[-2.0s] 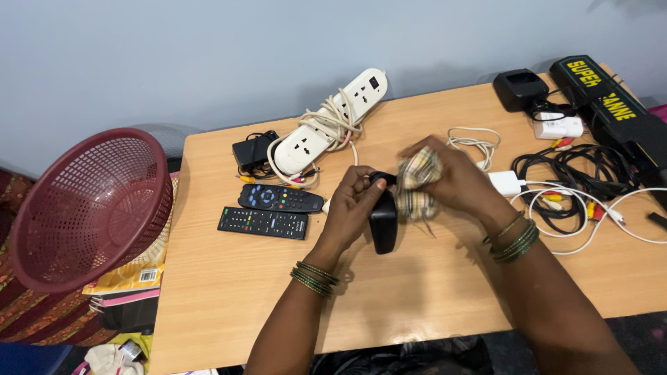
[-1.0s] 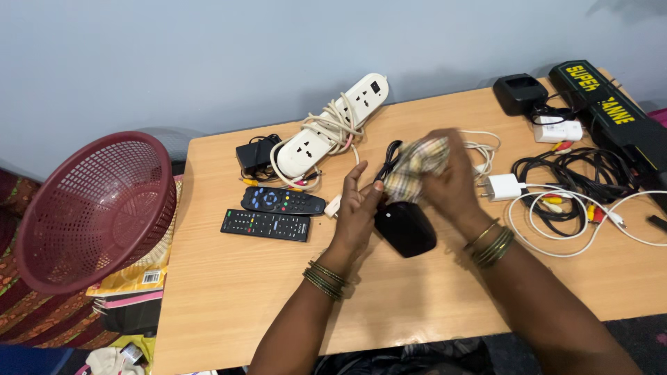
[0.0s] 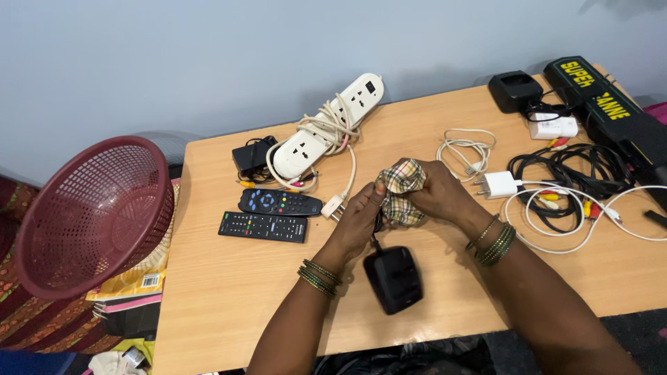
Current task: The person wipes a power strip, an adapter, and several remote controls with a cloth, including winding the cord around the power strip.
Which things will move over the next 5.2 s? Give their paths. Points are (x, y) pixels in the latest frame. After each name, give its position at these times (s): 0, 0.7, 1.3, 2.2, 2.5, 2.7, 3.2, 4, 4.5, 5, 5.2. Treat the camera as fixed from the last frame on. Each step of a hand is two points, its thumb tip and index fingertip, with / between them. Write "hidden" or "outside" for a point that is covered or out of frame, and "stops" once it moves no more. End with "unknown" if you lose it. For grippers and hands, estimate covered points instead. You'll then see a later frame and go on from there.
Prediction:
black charging dock with cord: (393, 279) (379, 272) (376, 272) (384, 270) (389, 277) (394, 283) (395, 286) (398, 297) stops
plaid cloth: (401, 191) (400, 208) (449, 193) (408, 216) (402, 188) (389, 199) (413, 197) (408, 191) (384, 191) (392, 201) (399, 182)
left hand: (377, 186)/(397, 185) (349, 173)/(370, 177) (355, 171)/(379, 173) (353, 173)/(365, 179) (374, 185)/(378, 181) (383, 197)/(385, 184) (396, 205)/(391, 198) (374, 184)/(379, 177) (378, 190)/(375, 168) stops
right hand: (399, 191)/(395, 182) (384, 192)/(376, 176) (377, 201)/(377, 192) (405, 206)/(404, 191) (405, 174)/(397, 158) (390, 194)/(375, 181) (388, 174)/(390, 159) (407, 150)/(418, 144) (375, 188)/(378, 168) (390, 179)/(390, 170) (405, 158)/(404, 150)

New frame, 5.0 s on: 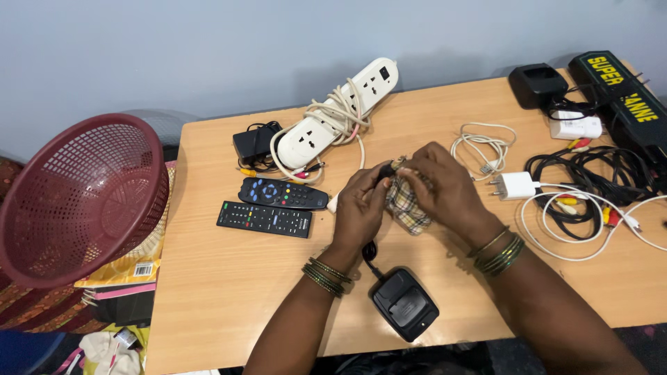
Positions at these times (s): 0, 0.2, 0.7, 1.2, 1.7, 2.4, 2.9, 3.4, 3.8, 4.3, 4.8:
black charging dock with cord: (403, 304) (405, 303) (404, 303) (405, 301) (406, 300) (407, 302) (411, 305) (413, 304) stops
plaid cloth: (406, 200) (416, 181) (418, 194) (409, 186) (407, 195) (405, 209) (386, 182) (395, 191) (419, 191) (401, 207) (409, 211)
left hand: (388, 182)/(389, 164) (390, 185)/(394, 165) (396, 187)/(393, 173) (383, 174)/(379, 167) (377, 172)/(370, 169) (373, 171)/(367, 160) (365, 167)/(377, 159) (365, 166)/(378, 161) (390, 179)/(386, 159) (386, 180)/(382, 161) (392, 183)/(388, 161)
right hand: (404, 176)/(405, 166) (422, 155)/(422, 145) (413, 156)/(400, 164) (421, 150)/(406, 160) (408, 168)/(406, 158) (400, 177)/(396, 167) (386, 200)/(377, 190) (385, 194)/(384, 185) (424, 154)/(422, 146) (392, 183)/(390, 169) (401, 174)/(399, 171)

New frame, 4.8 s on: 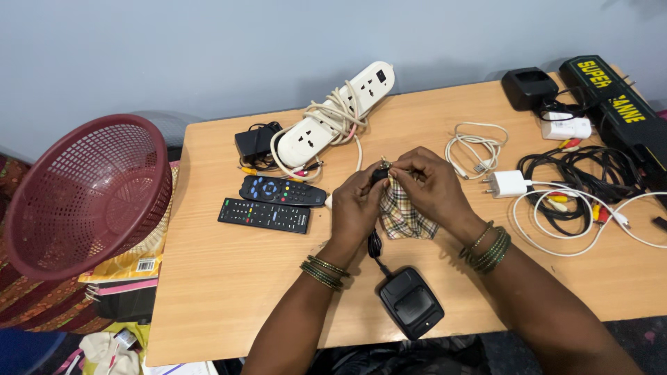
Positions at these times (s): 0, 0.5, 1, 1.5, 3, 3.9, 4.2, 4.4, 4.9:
black charging dock with cord: (411, 302) (411, 302) (407, 299) (412, 289) (208, 161) (215, 161) stops
plaid cloth: (401, 208) (390, 202) (405, 202) (405, 202) (400, 207) (407, 202) (454, 176) (478, 154) (498, 139)
left hand: (385, 182)/(381, 160) (377, 182)/(374, 164) (412, 254)/(407, 187) (400, 318)/(427, 265) (272, 191)/(247, 180) (254, 244)/(256, 230) (375, 229)/(379, 226) (432, 232)/(432, 229) (416, 219)/(417, 215)
right hand: (393, 173)/(392, 170) (385, 189)/(377, 178) (400, 171)/(396, 161) (397, 179)/(403, 164) (386, 199)/(390, 178) (408, 186)/(397, 177) (451, 138)/(456, 130) (489, 106)/(508, 97) (503, 103)/(517, 85)

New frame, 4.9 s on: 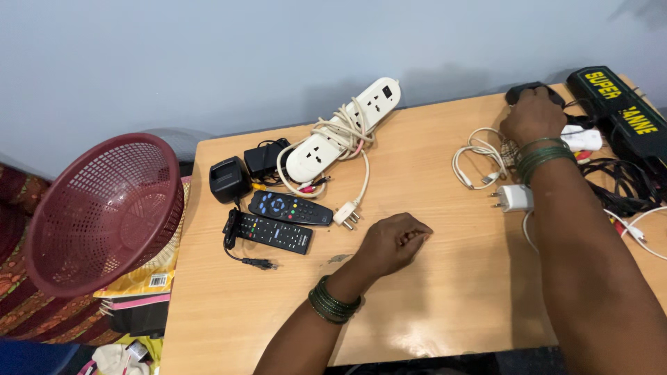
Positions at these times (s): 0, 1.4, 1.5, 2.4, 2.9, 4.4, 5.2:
black charging dock with cord: (534, 95) (389, 208) (384, 201) (375, 190) (374, 194) (391, 208) (388, 204)
plaid cloth: (509, 154) (423, 198) (399, 207) (391, 211) (402, 201) (398, 192) (415, 205)
left hand: (426, 235)/(427, 231) (376, 200)/(391, 180) (368, 200)/(389, 183) (369, 195)/(376, 170) (365, 196)/(373, 166) (417, 232)/(393, 171) (409, 229)/(394, 175)
right hand: (512, 119)/(526, 101) (414, 166)/(437, 158) (388, 200)/(399, 187) (382, 216)/(384, 198) (401, 209)/(402, 191) (407, 203)/(396, 187) (407, 186)/(395, 178)

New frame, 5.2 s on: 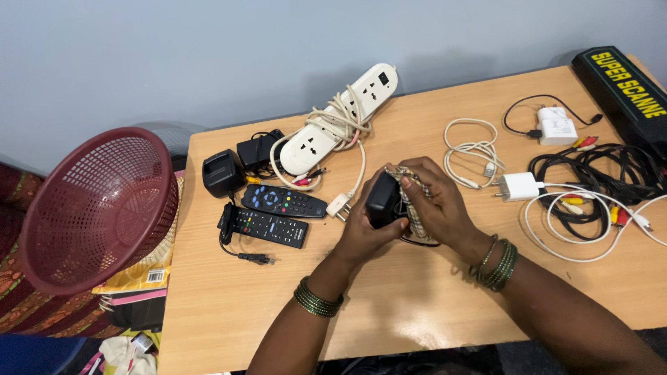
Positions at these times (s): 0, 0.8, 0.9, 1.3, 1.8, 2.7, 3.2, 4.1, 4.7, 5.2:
black charging dock with cord: (385, 200) (353, 186) (354, 188) (367, 186) (357, 177) (385, 168) (394, 200) (408, 202) (378, 171) (367, 188)
plaid cloth: (413, 201) (400, 200) (404, 195) (409, 183) (404, 176) (394, 188) (400, 181) (414, 169) (423, 193) (399, 177)
left hand: (407, 225)/(391, 169) (352, 185)/(361, 174) (327, 185)/(367, 175) (362, 190)/(370, 176) (347, 176)/(353, 168) (394, 211)/(367, 164) (408, 220)/(387, 171) (411, 207)/(400, 182) (360, 188)/(366, 176) (349, 183)/(365, 172)
right hand: (403, 181)/(391, 172) (383, 229)/(365, 204) (388, 225)/(366, 203) (398, 211)/(376, 189) (381, 215)/(365, 194) (383, 201)/(382, 167) (392, 189)/(386, 159) (410, 169)/(404, 144) (383, 214)/(363, 181) (398, 178)/(398, 145)

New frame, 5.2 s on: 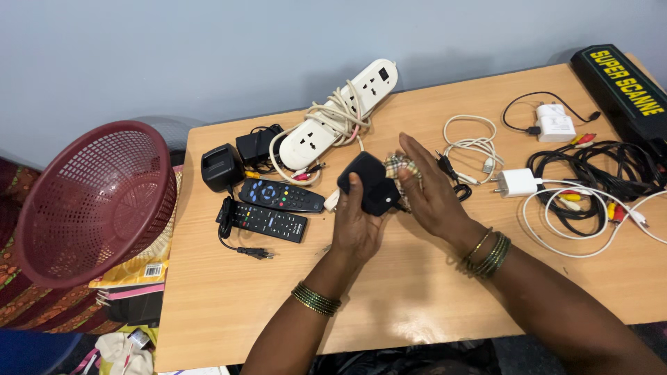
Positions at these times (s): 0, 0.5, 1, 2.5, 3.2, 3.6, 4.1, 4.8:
black charging dock with cord: (369, 183) (364, 173) (378, 198) (343, 179) (349, 183) (352, 182) (388, 203) (392, 207)
plaid cloth: (401, 172) (383, 194) (388, 199) (403, 214) (394, 211) (391, 222) (409, 192) (411, 211)
left hand: (351, 178)/(367, 167) (344, 188)/(361, 163) (354, 186)/(396, 182) (299, 177)/(343, 158) (308, 182)/(357, 164) (310, 180)/(360, 164) (348, 179)/(394, 189) (369, 196)/(398, 180)
right hand: (401, 173)/(401, 140) (378, 210)/(383, 170) (383, 200)/(382, 164) (391, 204)/(381, 185) (382, 203)/(383, 185) (384, 219)/(384, 206) (407, 166)/(389, 161) (398, 176)/(393, 170)

